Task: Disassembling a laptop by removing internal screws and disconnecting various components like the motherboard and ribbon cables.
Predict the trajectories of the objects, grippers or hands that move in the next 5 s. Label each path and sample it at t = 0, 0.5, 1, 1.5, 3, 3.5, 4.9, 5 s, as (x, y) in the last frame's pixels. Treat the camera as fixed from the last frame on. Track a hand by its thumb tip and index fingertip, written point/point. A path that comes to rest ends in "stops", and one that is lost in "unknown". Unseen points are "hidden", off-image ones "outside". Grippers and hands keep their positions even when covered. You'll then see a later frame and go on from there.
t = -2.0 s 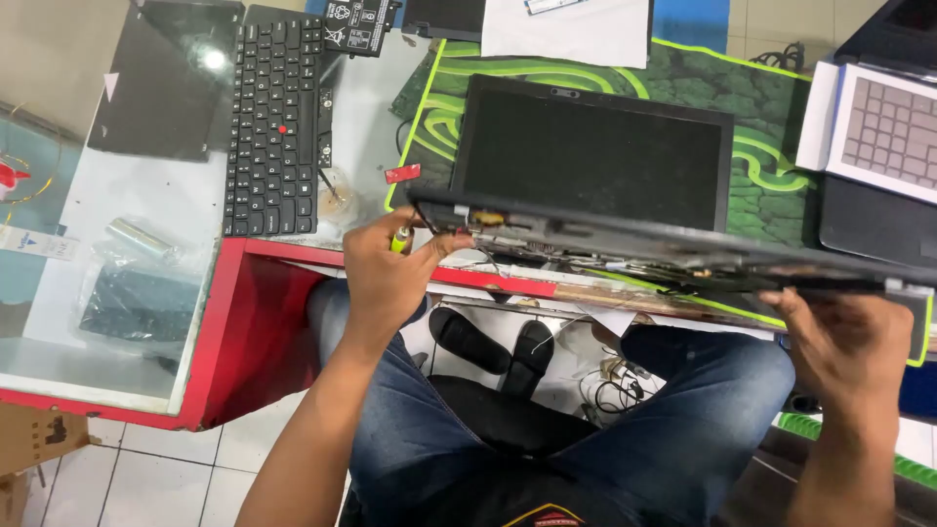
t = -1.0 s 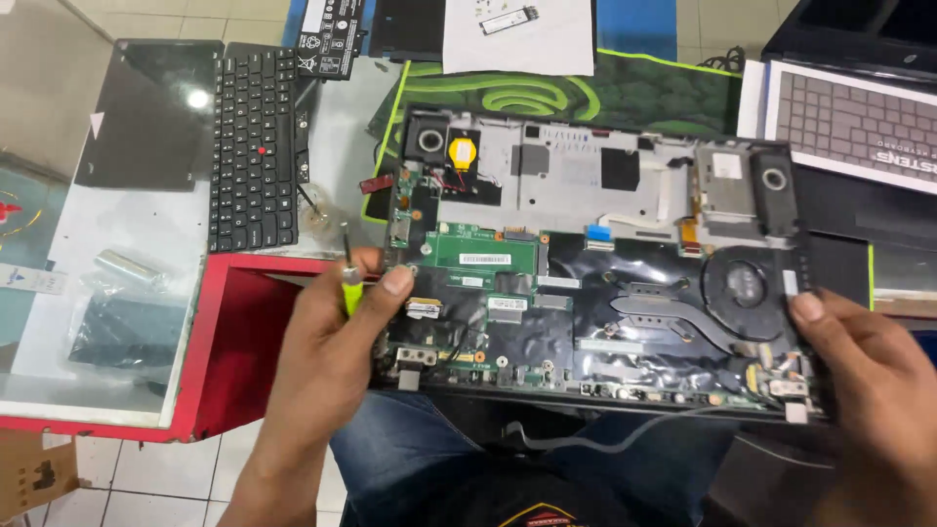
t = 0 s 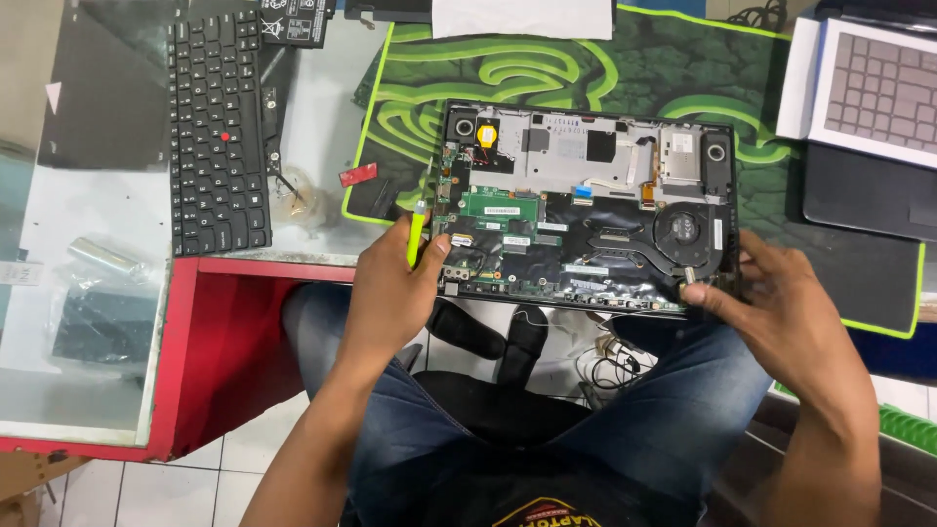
yellow-green screwdriver: (419, 220) (438, 227) (575, 216) (613, 201) (712, 233) (739, 262) (730, 197) (732, 216)
cooling fan with copper heatsink: (674, 239) (682, 238) (690, 236) (679, 239) (689, 251) (686, 229) (685, 244) (693, 249)
left hand: (441, 236)/(438, 234) (452, 242)/(439, 235) (595, 282)/(558, 217) (562, 314)/(576, 210) (604, 312)/(666, 226) (641, 268)/(692, 239) (603, 288)/(685, 201) (607, 291)/(695, 200)
right hand: (688, 292)/(714, 240) (693, 327)/(760, 233) (691, 320)/(765, 296) (693, 322)/(749, 319) (688, 321)/(753, 308) (685, 324)/(756, 311) (689, 322)/(746, 305) (689, 322)/(748, 303)

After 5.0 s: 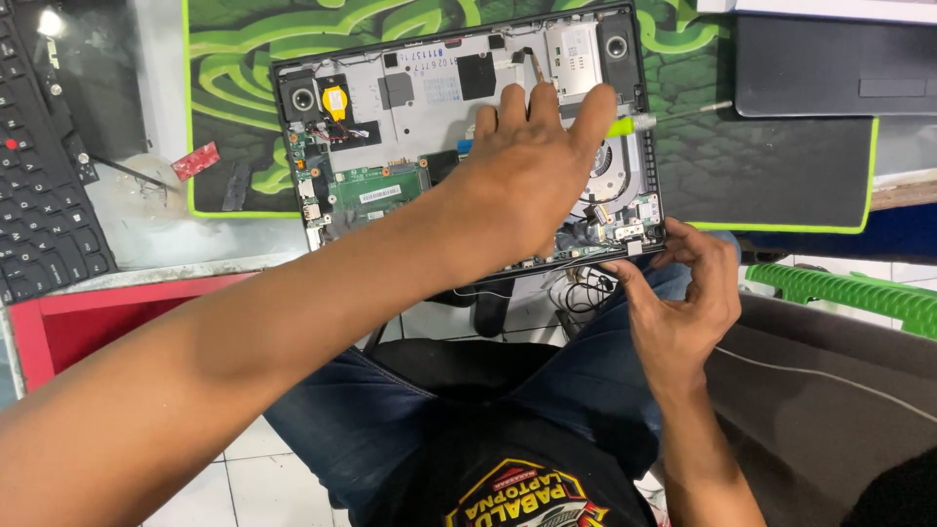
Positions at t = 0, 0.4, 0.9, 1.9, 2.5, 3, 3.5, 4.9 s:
yellow-green screwdriver: (641, 123) (648, 151) (654, 165) (631, 142) (669, 213) (498, 129) hidden hidden
cooling fan with copper heatsink: (605, 170) (613, 178) (619, 185) (602, 173) (592, 173) (582, 172) hidden hidden
left hand: (518, 236)/(599, 110) (526, 275)/(598, 145) (546, 270)/(604, 154) (534, 273)/(585, 131) (596, 171)/(631, 166) (450, 145)/(443, 106) (446, 140)/(473, 127) (479, 124)/(529, 83)
right hand: (609, 256)/(670, 224) (609, 254)/(670, 225) (609, 256)/(670, 224) (602, 253)/(639, 223) (616, 254)/(596, 249) (621, 270)/(623, 240) (479, 179)/(471, 162) (522, 150)/(553, 170)

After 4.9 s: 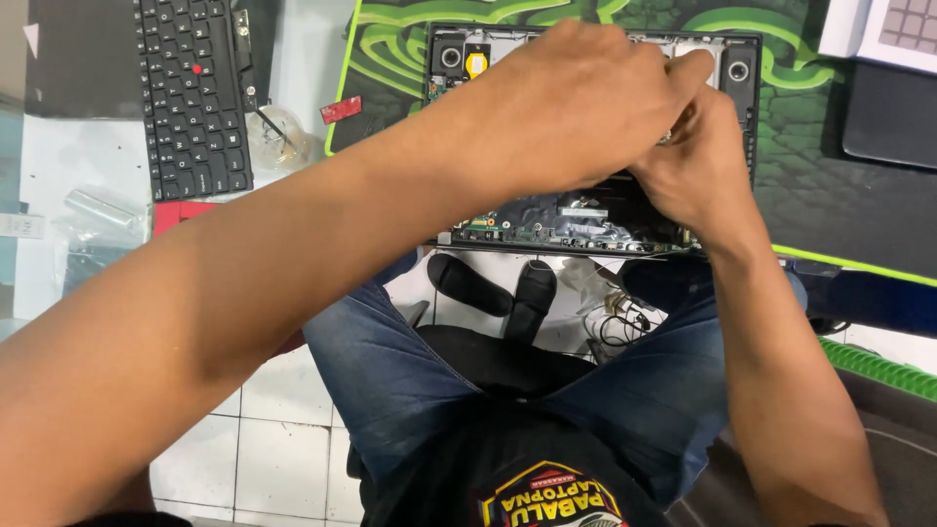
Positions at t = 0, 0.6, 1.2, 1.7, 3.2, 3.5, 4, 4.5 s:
left hand: (611, 106)/(670, 74) (601, 116)/(674, 80) (586, 135)/(593, 149) (635, 151)/(624, 167) (600, 183)/(653, 172) (635, 182)/(658, 173) (608, 183)/(668, 158) (622, 175)/(679, 143)
right hand: (634, 143)/(663, 163) (626, 140)/(637, 155) (610, 165)/(617, 172) (609, 174)/(642, 207) (672, 169)/(697, 183) (668, 179)/(686, 191) (674, 184)/(685, 194) (650, 186)/(651, 193)

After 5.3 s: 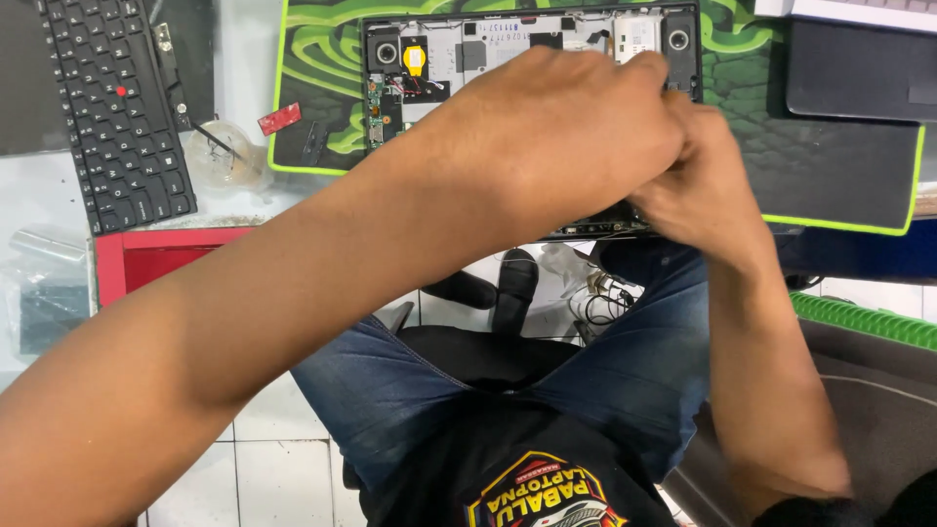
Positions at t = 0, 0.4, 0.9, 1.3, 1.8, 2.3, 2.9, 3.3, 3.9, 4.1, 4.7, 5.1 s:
left hand: (567, 143)/(616, 151) (614, 137)/(639, 143) (635, 153)/(664, 155) (681, 166)/(675, 181) (661, 186)/(661, 176) (693, 160)/(688, 158) (661, 157)/(687, 145) (664, 137)/(679, 131) (622, 85)/(644, 99) (618, 80)/(638, 102) (659, 113)/(668, 103) (699, 119)/(713, 99)
right hand: (608, 153)/(658, 182) (622, 160)/(662, 191) (634, 163)/(678, 184) (606, 166)/(649, 186) (608, 154)/(654, 177) (621, 164)/(671, 190) (616, 162)/(668, 190) (609, 150)/(662, 180) (614, 110)/(656, 140) (610, 111)/(651, 134) (596, 113)/(638, 105) (618, 105)/(661, 78)

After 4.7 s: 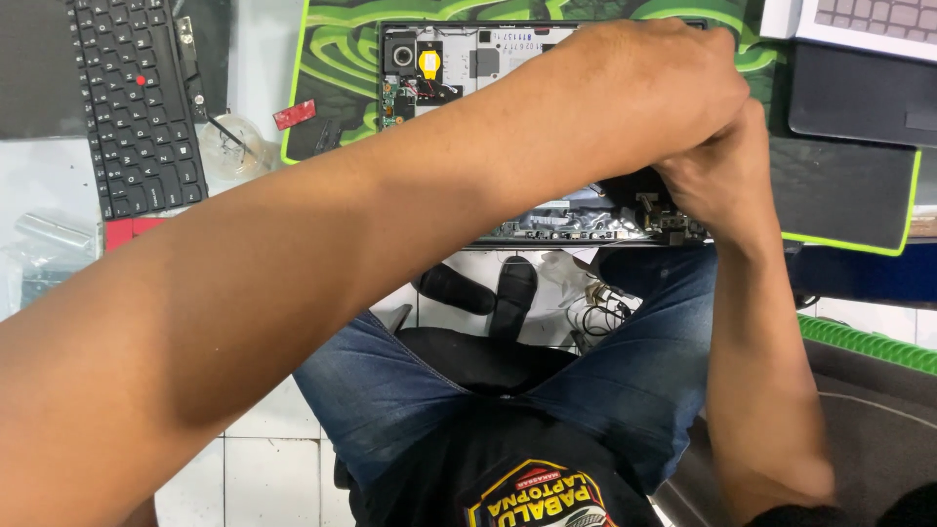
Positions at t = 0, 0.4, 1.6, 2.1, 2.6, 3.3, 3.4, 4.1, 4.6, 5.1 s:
yellow-green screwdriver: hidden hidden hidden hidden hidden hidden (571, 132) (680, 199) (685, 199) (691, 201)
left hand: (667, 123)/(676, 114) (705, 131)/(719, 112) (690, 64)/(701, 78) (688, 110)/(692, 104) (639, 125)/(649, 132) (509, 131)/(542, 110) (539, 149)/(541, 132) (661, 212)/(654, 196) (657, 211)/(650, 200) (665, 210)/(647, 199)
right hand: (606, 120)/(647, 114) (628, 113)/(671, 89) (637, 132)/(650, 94) (659, 138)/(654, 109) (666, 141)/(647, 122) (694, 194)/(712, 175) (684, 207)/(699, 187) (680, 207)/(694, 192) (683, 210)/(692, 192) (682, 210)/(686, 196)

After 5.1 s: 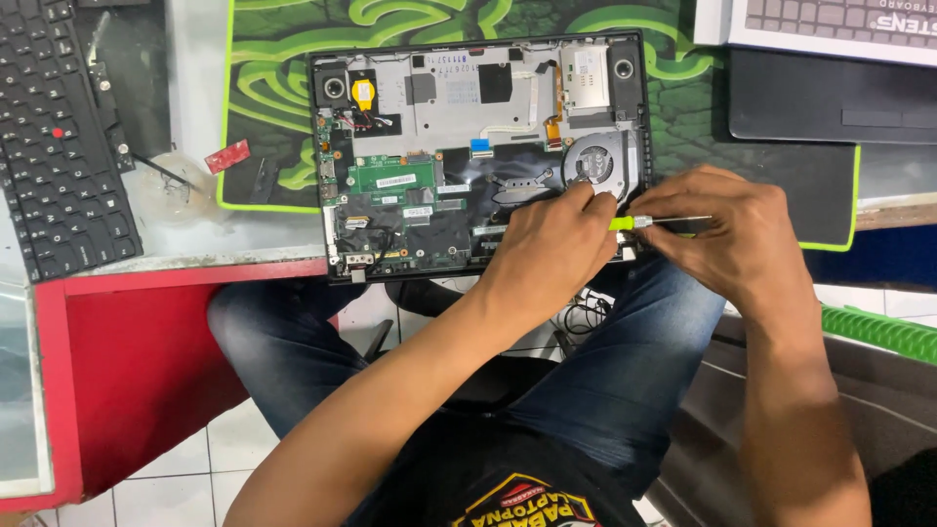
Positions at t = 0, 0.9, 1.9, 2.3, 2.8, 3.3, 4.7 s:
open laptop chassis with motherboard: (482, 157) (492, 158) (492, 167) (504, 172) (510, 169) (495, 170) (500, 166)
yellow-green screwdriver: (640, 221) (542, 202) (269, 77) (49, 34) outside outside (330, 263)
cooling fan with copper heatsink: (590, 168) (589, 173) (387, 93) outside outside outside outside
left hand: (615, 231)/(598, 220) (544, 216)/(519, 188) (313, 99)/(324, 122) (117, 40)/(132, 47) (52, 15)/(59, 12) outside (378, 311)/(331, 222)
right hand: (631, 232)/(633, 218) (639, 168)/(653, 145) (665, 146)/(658, 145) (664, 145)/(665, 141) (665, 146)/(669, 140) (682, 147)/(672, 150) (592, 172)/(592, 140)

